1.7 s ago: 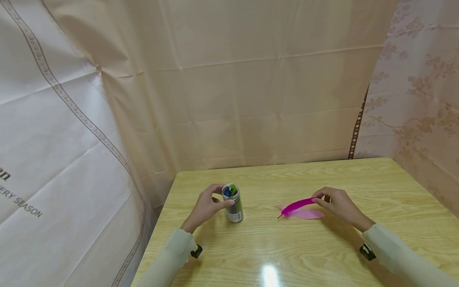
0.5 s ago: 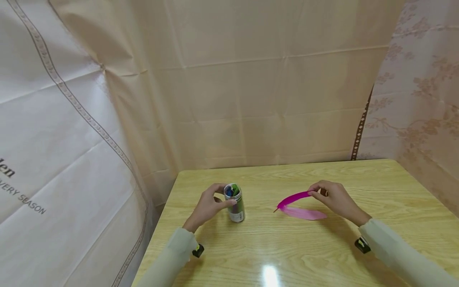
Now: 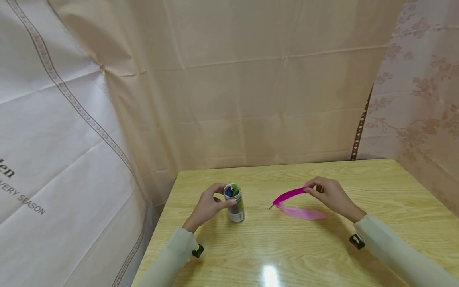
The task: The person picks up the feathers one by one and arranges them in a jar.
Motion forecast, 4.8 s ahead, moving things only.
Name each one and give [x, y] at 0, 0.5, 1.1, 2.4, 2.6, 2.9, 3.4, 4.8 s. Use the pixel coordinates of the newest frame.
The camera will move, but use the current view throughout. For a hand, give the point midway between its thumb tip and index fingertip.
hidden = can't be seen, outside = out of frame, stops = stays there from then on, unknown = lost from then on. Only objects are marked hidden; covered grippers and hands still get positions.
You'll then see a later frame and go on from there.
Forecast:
magenta feather: [288, 195] [281, 190] [275, 186] [260, 176] [257, 176] [255, 176] [250, 179] [239, 192]
right hand: [306, 190] [299, 185] [293, 181] [278, 170] [274, 170] [271, 170] [264, 174] [242, 189]

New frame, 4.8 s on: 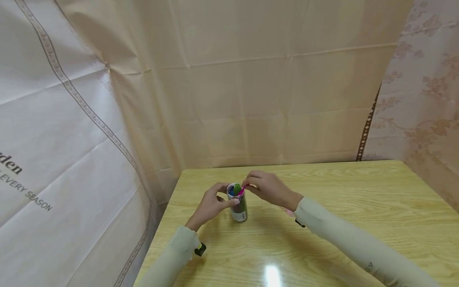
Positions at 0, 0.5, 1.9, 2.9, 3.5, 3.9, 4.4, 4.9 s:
light pink feather: [290, 213] [290, 213] [290, 213] [290, 213] [290, 213] [311, 220] [312, 221] [311, 227]
right hand: [245, 189] [240, 192] [273, 189] [309, 205] [317, 211] [317, 216] [320, 219] [320, 215]

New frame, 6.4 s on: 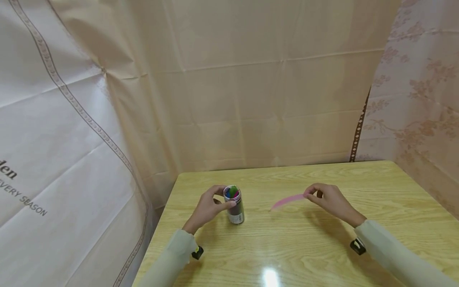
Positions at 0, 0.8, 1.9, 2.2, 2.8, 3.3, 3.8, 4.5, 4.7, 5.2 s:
light pink feather: [288, 199] [281, 190] [265, 177] [261, 176] [254, 176] [250, 179] [243, 187] [237, 193] stops
right hand: [305, 196] [300, 186] [283, 174] [281, 172] [272, 171] [265, 173] [254, 179] [241, 189] [238, 192] [236, 191]

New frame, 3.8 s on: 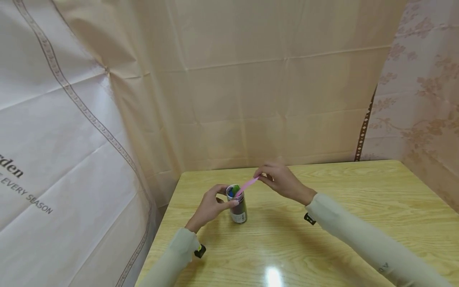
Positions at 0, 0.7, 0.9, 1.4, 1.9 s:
light pink feather: [245, 187] [240, 193] [239, 194] stops
right hand: [257, 179] [244, 189] [241, 191] [239, 190] [237, 194]

